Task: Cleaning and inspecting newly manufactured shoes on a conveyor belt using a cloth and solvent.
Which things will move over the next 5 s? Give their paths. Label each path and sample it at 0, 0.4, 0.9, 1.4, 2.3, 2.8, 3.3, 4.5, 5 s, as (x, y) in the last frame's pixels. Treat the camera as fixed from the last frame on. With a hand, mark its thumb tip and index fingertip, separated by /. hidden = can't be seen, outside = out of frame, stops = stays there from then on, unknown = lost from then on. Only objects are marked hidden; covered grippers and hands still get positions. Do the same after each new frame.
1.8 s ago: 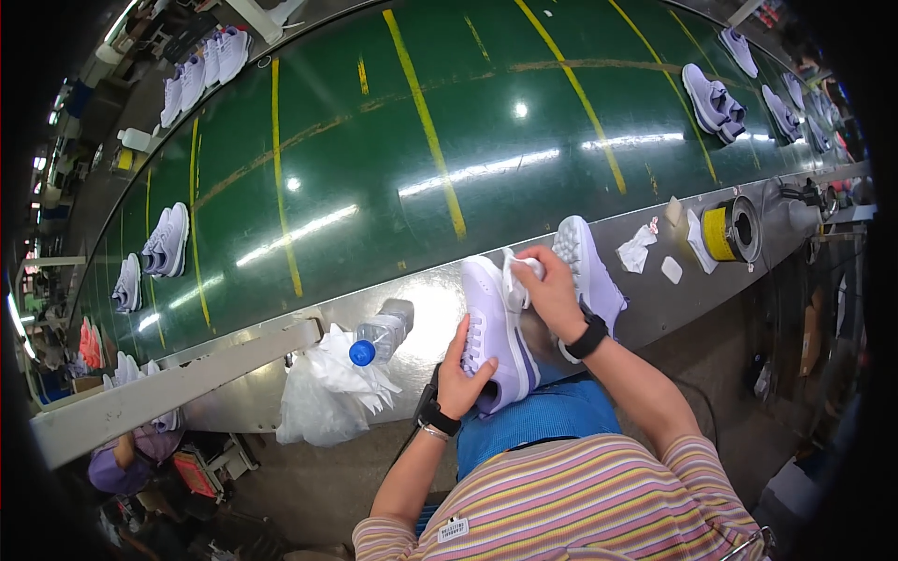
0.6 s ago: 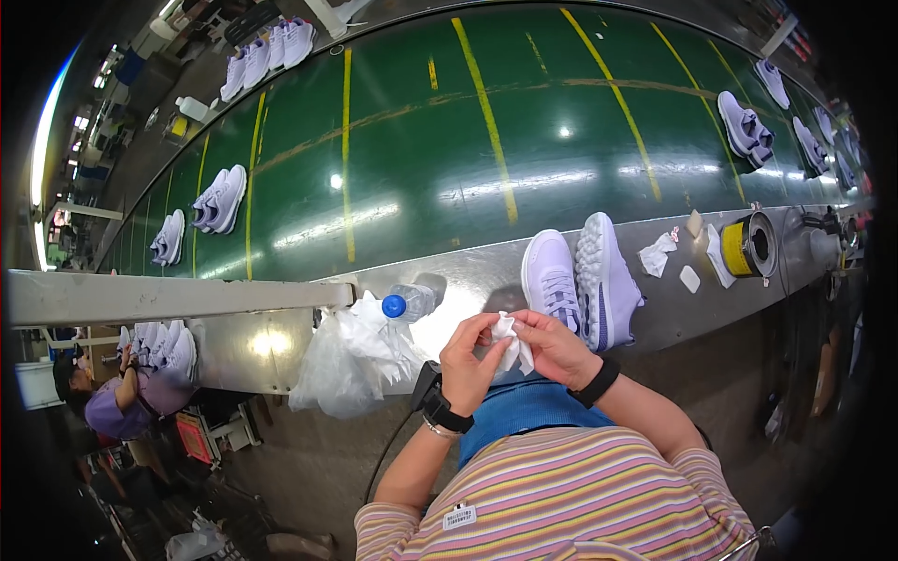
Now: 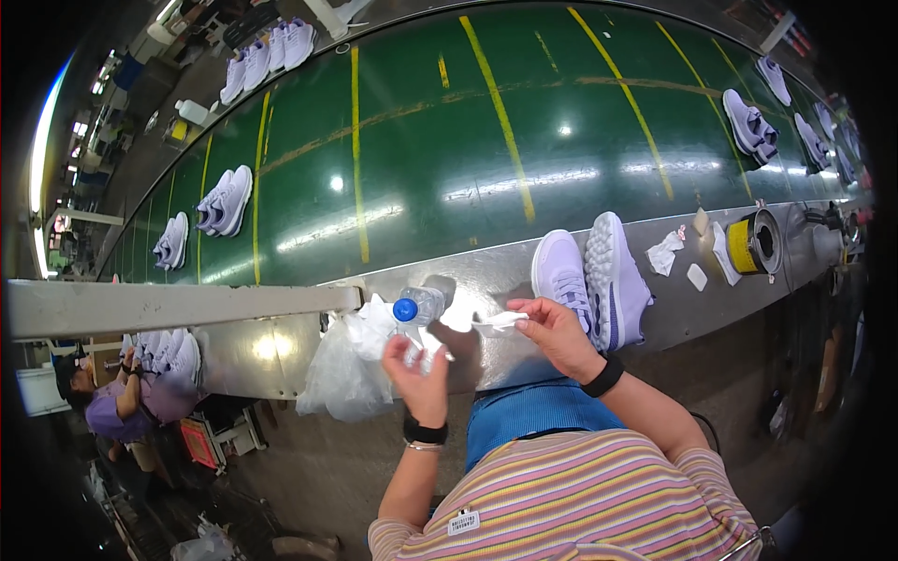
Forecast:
lavender sneaker: (561, 283) (561, 283) (561, 283) (561, 283) (561, 283) (559, 299) (532, 338) stops
white wiping cloth: (501, 323) (529, 317) (533, 313) (532, 320) (560, 318) (610, 319) (560, 293) (542, 292) (556, 316)
clear plastic bottle with blue cap: (420, 304) (421, 305) (490, 305) (468, 286) (423, 284) (415, 288) stops
left hand: (444, 351)/(398, 336) (437, 315)/(399, 281) (474, 327)/(479, 274) (456, 316)/(505, 272) (433, 297)/(397, 261) (551, 331)/(501, 286) (527, 355)/(503, 301) (527, 365)/(510, 307) (530, 363)/(511, 306)
right hand: (517, 325)/(514, 315) (535, 312)/(535, 303) (532, 312)/(527, 298) (530, 310)/(523, 296) (558, 304)/(551, 287) (614, 305)/(609, 293) (552, 294)/(550, 283) (549, 294)/(540, 288) (551, 315)/(551, 306)

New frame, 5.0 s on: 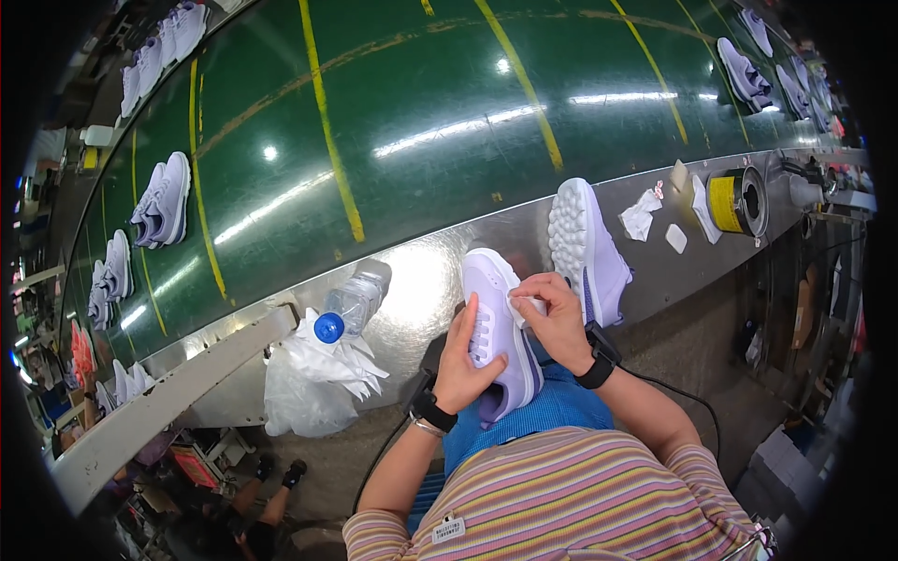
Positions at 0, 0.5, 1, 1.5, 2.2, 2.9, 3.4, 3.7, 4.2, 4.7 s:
lavender sneaker: (500, 334) (496, 334) (496, 333) (498, 335) (499, 334) (516, 300) (553, 277) (546, 282) stops
lavender sneaker: (586, 251) (586, 251) (586, 251) (586, 251) (586, 251) (586, 251) (586, 251) (582, 258) (558, 257) (571, 248)
white wiping cloth: (523, 306) (527, 298) (522, 273) (514, 293) (531, 329) (676, 262) (677, 251) (670, 254) (645, 257) (642, 249)
left hand: (499, 359)/(469, 296) (501, 361)/(472, 296) (502, 362)/(477, 296) (500, 362)/(473, 297) (489, 352)/(456, 288) (504, 312)/(459, 251) (554, 298)/(528, 247) (582, 297)/(545, 260) (541, 299)/(521, 283) (562, 265)/(546, 261)
right hand: (517, 305)/(516, 294) (516, 287)/(518, 282) (506, 263)/(508, 256) (518, 292)/(513, 283) (534, 325)/(527, 314) (686, 256)/(683, 242) (685, 242)/(683, 230) (675, 248)/(673, 237) (646, 249)/(641, 237) (648, 239)/(642, 228)

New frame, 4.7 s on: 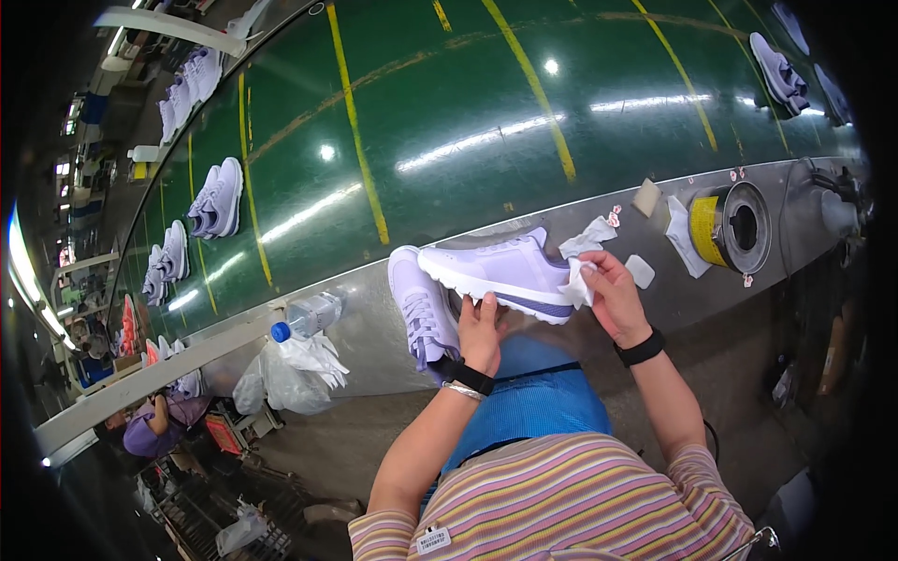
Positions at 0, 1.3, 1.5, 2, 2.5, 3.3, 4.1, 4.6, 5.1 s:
lavender sneaker: (422, 311) (422, 311) (422, 311) (422, 311) (416, 310) (381, 309) (378, 309) (388, 317) (392, 326)
lavender sneaker: (500, 276) (484, 294) (490, 294) (496, 294) (484, 286) (472, 268) (470, 282) (478, 289) (475, 296)
white wiping cloth: (578, 282) (638, 280) (642, 272) (604, 252) stops
left hand: (490, 292)/(487, 286) (465, 305)/(473, 295) (468, 319)/(478, 310) (421, 374)/(401, 350) (419, 308)/(433, 306) (365, 275)/(410, 281) (378, 325)/(398, 303) (416, 351)/(367, 300) (423, 359)/(373, 317)
right hand: (584, 272)/(580, 259) (646, 283)/(649, 269) (643, 268)/(646, 255) (602, 267)/(610, 235) (495, 288)/(495, 274) (494, 252)/(484, 256) (505, 298)/(487, 288) (503, 333)/(516, 269) (503, 341)/(520, 280)

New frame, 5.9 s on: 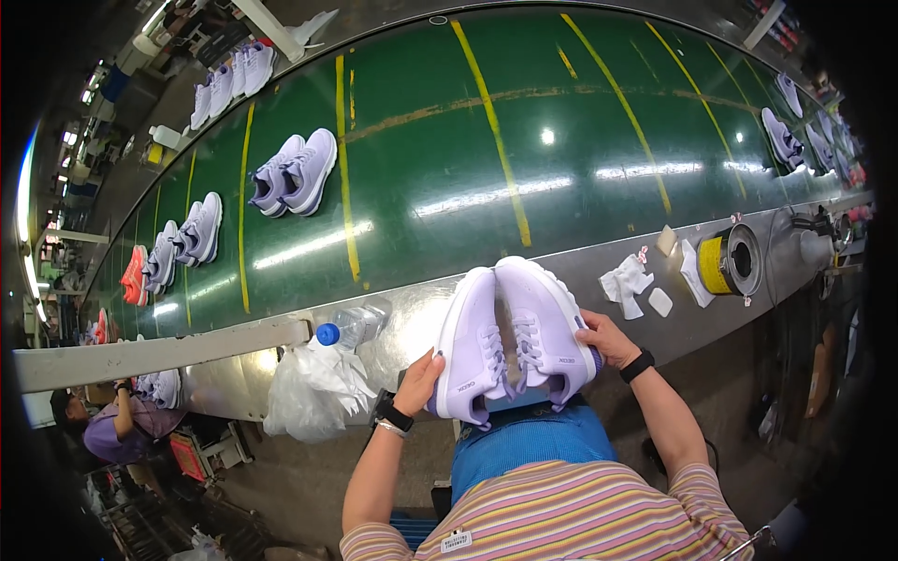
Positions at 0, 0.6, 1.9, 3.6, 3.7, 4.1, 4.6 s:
lavender sneaker: (470, 346) (460, 357) (443, 309) (468, 297) (472, 297) (577, 162) (648, 125)
lavender sneaker: (544, 331) (546, 334) (544, 289) (529, 308) (532, 308) (623, 145) (684, 129)
lavender sneaker: (278, 174) (278, 174) (278, 174) (278, 174) (278, 174) (278, 174) (317, 147)
lavender sneaker: (310, 171) (310, 171) (310, 171) (310, 171) (310, 171) (310, 171) (352, 148)
left hand: (440, 357)/(448, 345) (425, 344)/(446, 356) (403, 300)/(429, 294) (459, 344)/(455, 325) (459, 343)/(456, 324) (457, 204)/(429, 172) (342, 206)/(332, 187)
right hand: (572, 334)/(561, 313) (578, 315)/(558, 327) (575, 274)/(547, 275) (493, 404)/(485, 374) (491, 400)/(486, 370) (617, 220)/(621, 195) (659, 161)/(659, 143)

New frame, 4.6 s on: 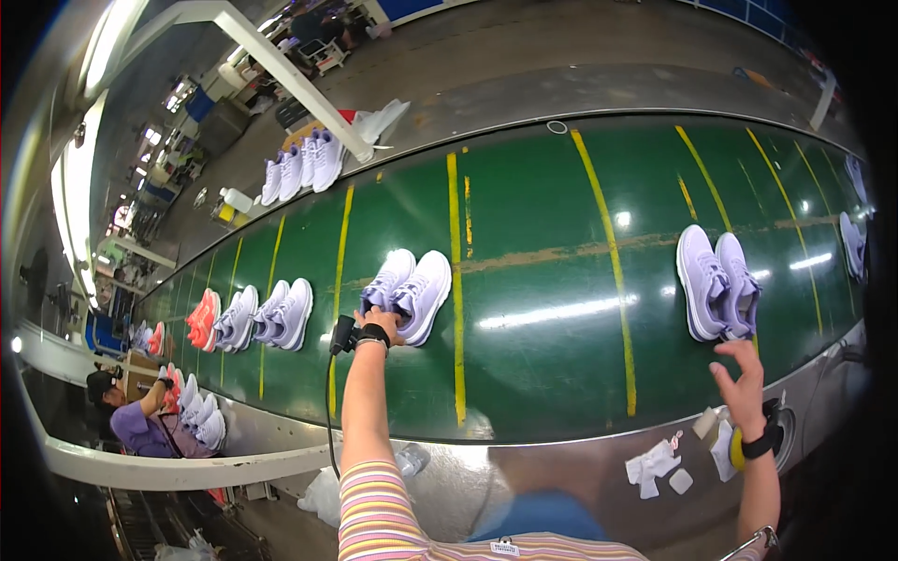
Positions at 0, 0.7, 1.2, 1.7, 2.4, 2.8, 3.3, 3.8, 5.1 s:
white wiping cloth: (655, 468) (655, 468) (665, 457) (671, 494) (594, 461) (596, 476) (601, 470) (629, 491) (593, 456)
lavender sneaker: (387, 285) (512, 476) (516, 483) stops
lavender sneaker: (422, 296) (564, 484) (578, 491) (580, 506) (576, 510) (579, 509) (581, 508) (578, 496) (576, 491)
left hand: (407, 345)/(400, 320) (526, 536)/(527, 517) (547, 533)/(553, 507) (562, 518)/(556, 480) (560, 525)/(556, 490) (567, 528)/(564, 491) (573, 530)/(571, 493) (574, 531)/(572, 492) (575, 529)/(582, 494)
right hand: (717, 371)/(722, 352) outside (659, 461)/(666, 455) (678, 485)/(682, 480) (588, 464)/(592, 458) (595, 479)/(594, 473) (600, 474)/(596, 470) (625, 484)/(623, 482) (595, 459)/(588, 454)

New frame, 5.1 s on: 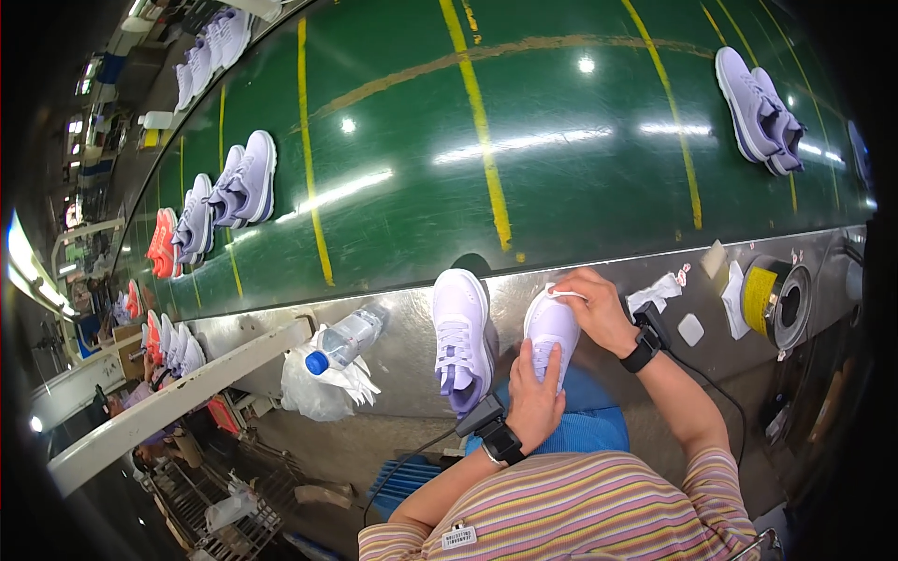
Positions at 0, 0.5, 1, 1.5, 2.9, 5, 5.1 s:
white wiping cloth: (564, 293) (609, 276) (463, 265) (545, 248) (641, 319) stops
left hand: (556, 393)/(557, 346) (552, 400)/(546, 354) (499, 375)/(483, 343) (493, 382)/(478, 350) (461, 374)/(461, 348) (427, 367)/(427, 359) (420, 371)/(418, 360)
right hand: (568, 298)/(558, 291) (605, 277)/(599, 268) (464, 274)/(457, 270) (541, 249)/(537, 247) (554, 368)/(569, 330) (566, 359)/(571, 347) (566, 365)/(570, 352)

